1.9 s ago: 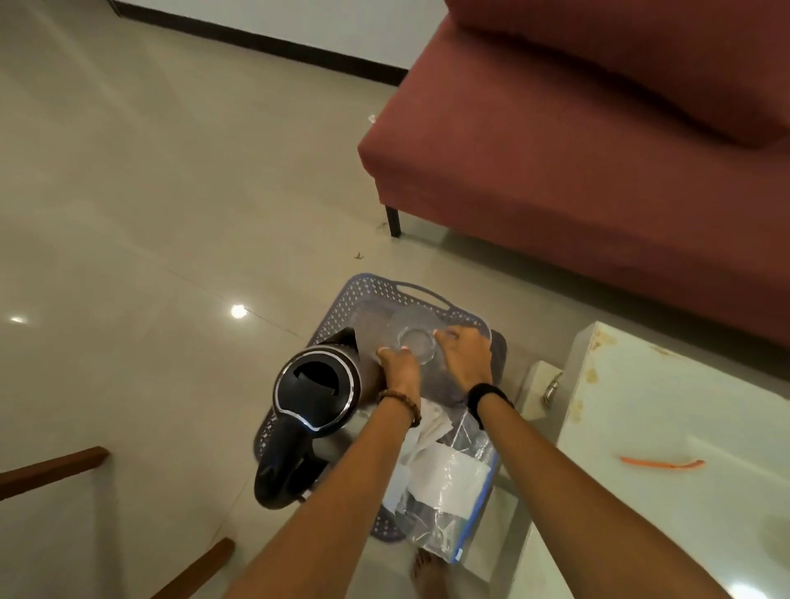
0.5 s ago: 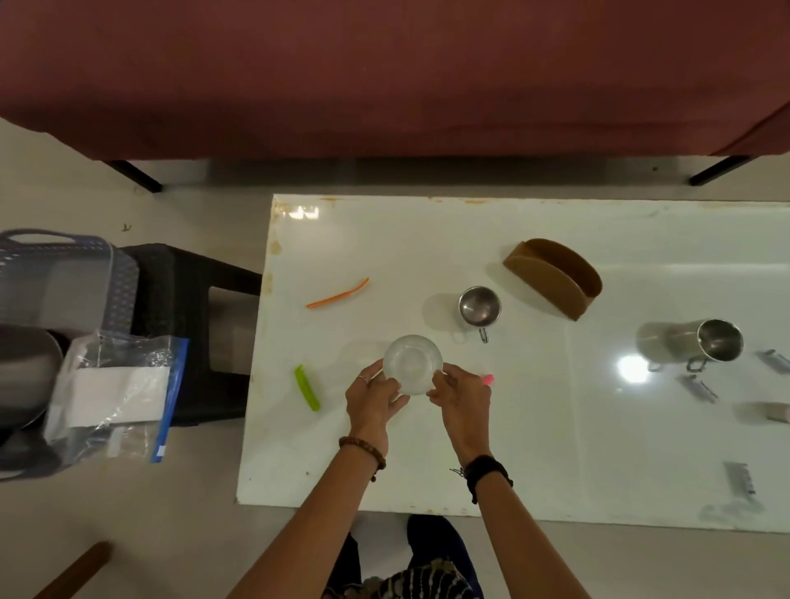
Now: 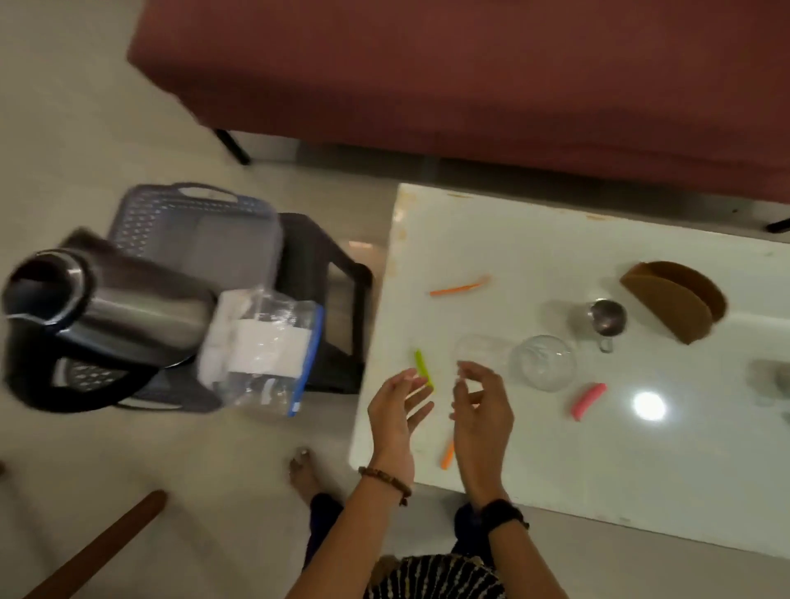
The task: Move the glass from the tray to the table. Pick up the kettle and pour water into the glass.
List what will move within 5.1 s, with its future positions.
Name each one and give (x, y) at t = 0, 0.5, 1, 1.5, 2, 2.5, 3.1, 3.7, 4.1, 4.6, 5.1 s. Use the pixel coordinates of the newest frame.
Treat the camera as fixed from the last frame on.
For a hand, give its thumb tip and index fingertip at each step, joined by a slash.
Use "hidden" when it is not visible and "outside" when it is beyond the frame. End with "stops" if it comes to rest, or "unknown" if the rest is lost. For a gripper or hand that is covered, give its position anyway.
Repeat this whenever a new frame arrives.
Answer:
steel electric kettle: (111, 315) (111, 315) (98, 296) (345, 386) (653, 485) (628, 464) (640, 463) (645, 474) stops
left hand: (413, 380)/(419, 372) (18, 402)/(21, 390) (67, 370)/(70, 357) (269, 417)/(261, 384) (526, 409)/(500, 350) (545, 381)/(525, 332) stops
right hand: (462, 379)/(459, 364) outside/(25, 357) outside (311, 526)/(336, 518) (728, 566)/(730, 564) (673, 481)/(683, 497) (667, 458)/(684, 480) (663, 461)/(689, 483) (664, 457)/(682, 477) (651, 438)/(685, 489) (657, 451)/(674, 469)

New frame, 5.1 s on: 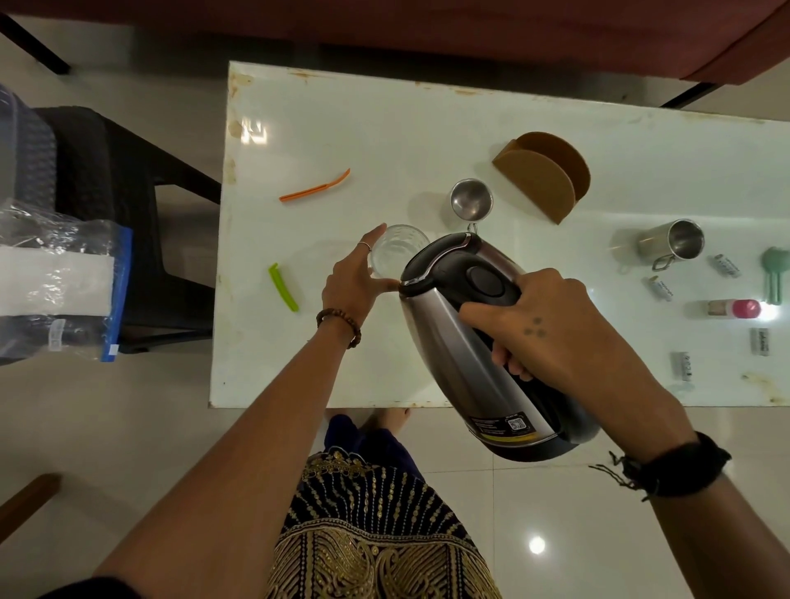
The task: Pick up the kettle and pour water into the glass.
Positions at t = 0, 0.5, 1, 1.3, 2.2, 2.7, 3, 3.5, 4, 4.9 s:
steel electric kettle: (491, 346) (496, 349) (499, 347) (495, 345) (497, 349) (491, 351) (492, 354) (499, 354) (486, 348) outside
left hand: (405, 280)/(381, 227) (405, 280)/(381, 227) (408, 281)/(382, 226) (406, 280)/(382, 227) (406, 281)/(382, 226) (400, 277)/(381, 227) (398, 278)/(380, 227) (404, 280)/(381, 227) (395, 276)/(381, 226) outside
right hand: (465, 314)/(485, 331) (472, 315)/(494, 336) (475, 313)/(499, 336) (468, 314)/(491, 333) (472, 317)/(491, 334) (462, 318)/(476, 332) (460, 320)/(478, 335) (468, 318)/(487, 331) (455, 311)/(473, 326) outside

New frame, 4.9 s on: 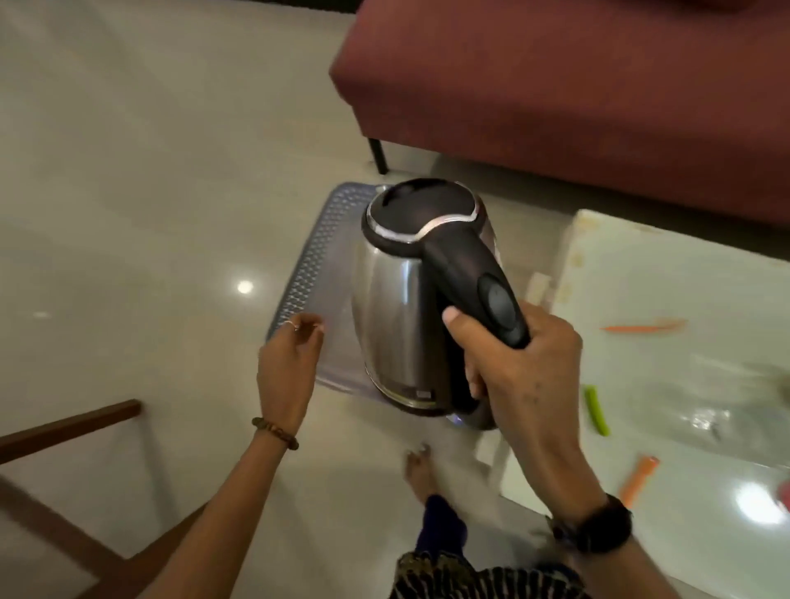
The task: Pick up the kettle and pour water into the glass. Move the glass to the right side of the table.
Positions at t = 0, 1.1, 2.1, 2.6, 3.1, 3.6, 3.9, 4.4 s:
clear drinking glass: (731, 426) (731, 426) (729, 427) outside outside outside outside outside
steel electric kettle: (427, 296) (328, 291) stops
left hand: (321, 326)/(323, 320) (295, 371)/(292, 370) (787, 474)/(768, 399) outside outside outside outside outside
right hand: (443, 318)/(467, 351) (358, 353)/(366, 339) (764, 466)/outside outside outside outside outside outside

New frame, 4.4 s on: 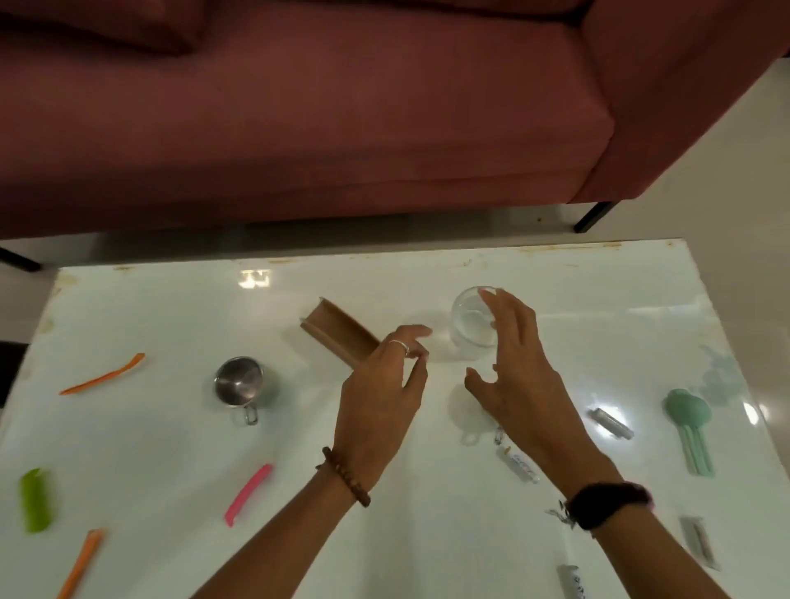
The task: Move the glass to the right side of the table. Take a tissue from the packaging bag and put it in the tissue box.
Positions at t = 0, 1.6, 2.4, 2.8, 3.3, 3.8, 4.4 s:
left hand: (428, 354)/(428, 329) outside outside outside outside outside outside
right hand: (460, 375)/(477, 293) outside outside outside outside outside outside

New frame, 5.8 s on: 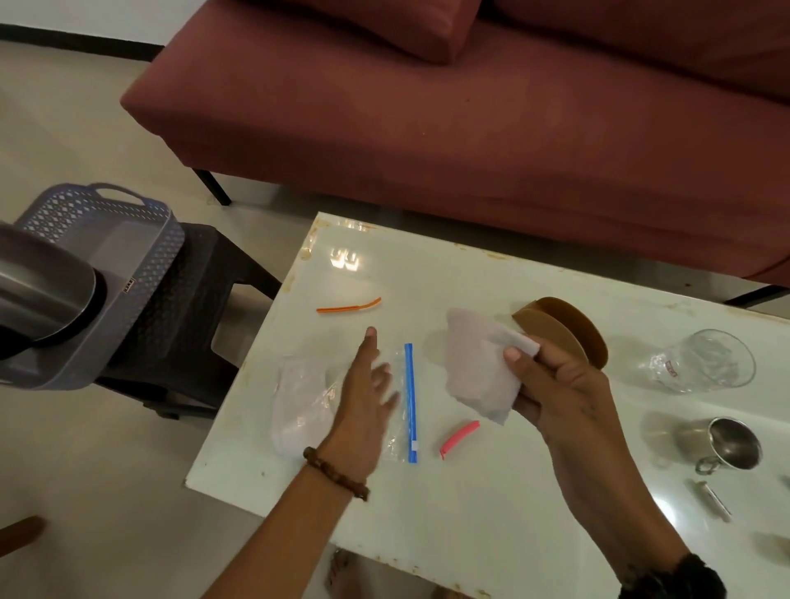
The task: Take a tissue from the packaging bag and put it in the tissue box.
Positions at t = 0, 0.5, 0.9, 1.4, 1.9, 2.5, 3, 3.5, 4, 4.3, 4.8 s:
white tissue: (485, 364) (442, 373) (468, 379) (495, 400) (500, 412) (484, 415) (484, 403) (520, 406) (620, 376) (604, 325) (577, 333)
left hand: (378, 332)/(388, 345) (377, 323)/(430, 303) (450, 352)/(480, 322) (435, 346)/(467, 317) (376, 328)/(449, 327) (405, 373)/(475, 366) (431, 354)/(507, 357) (480, 352)/(542, 367) (566, 322)/(568, 321) (569, 308)/(563, 292) (550, 325)/(534, 313)
right hand: (509, 350)/(510, 333) (509, 383)/(527, 353) (473, 375)/(466, 331) (542, 361)/(526, 370) (551, 379)/(527, 343) (514, 418)/(490, 376) (527, 449)/(484, 402) (543, 465)/(541, 411) (668, 402)/(640, 378) (654, 356)/(641, 353) (605, 353)/(605, 346)

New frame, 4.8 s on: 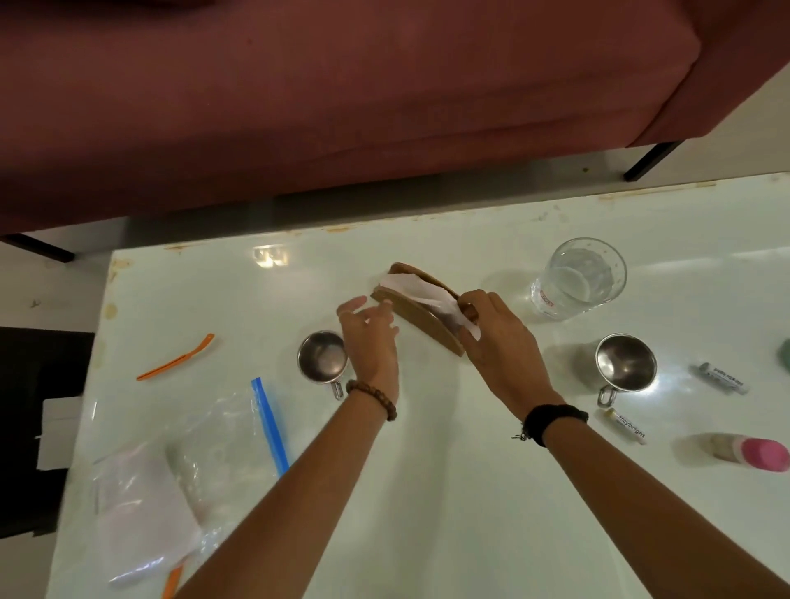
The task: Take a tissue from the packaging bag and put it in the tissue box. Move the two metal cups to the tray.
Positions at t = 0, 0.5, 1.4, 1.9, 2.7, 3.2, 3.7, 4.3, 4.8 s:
white tissue: (427, 300) (440, 302) (448, 315) (452, 323) (452, 323) (452, 323) hidden hidden hidden
brown wooden tissue holder: (420, 311) (424, 306) (441, 308) (440, 308) (440, 308) (440, 308) hidden hidden hidden
small steel cup: (323, 357) (323, 357) (323, 357) (323, 357) (368, 397) (165, 444) outside outside outside
larger steel cup: (623, 363) (623, 363) (623, 363) (623, 363) (598, 381) (276, 450) outside outside outside
left hand: (390, 305)/(372, 295) (434, 302)/(410, 283) (435, 300)/(423, 277) (376, 404)/(337, 395) (366, 412)/(383, 422) (171, 459)/(181, 503) outside outside outside
right hand: (459, 316)/(460, 305) (462, 300)/(465, 283) (468, 341)/(464, 282) (529, 435)/(519, 414) (603, 401)/(586, 426) (255, 494)/(224, 533) outside outside outside

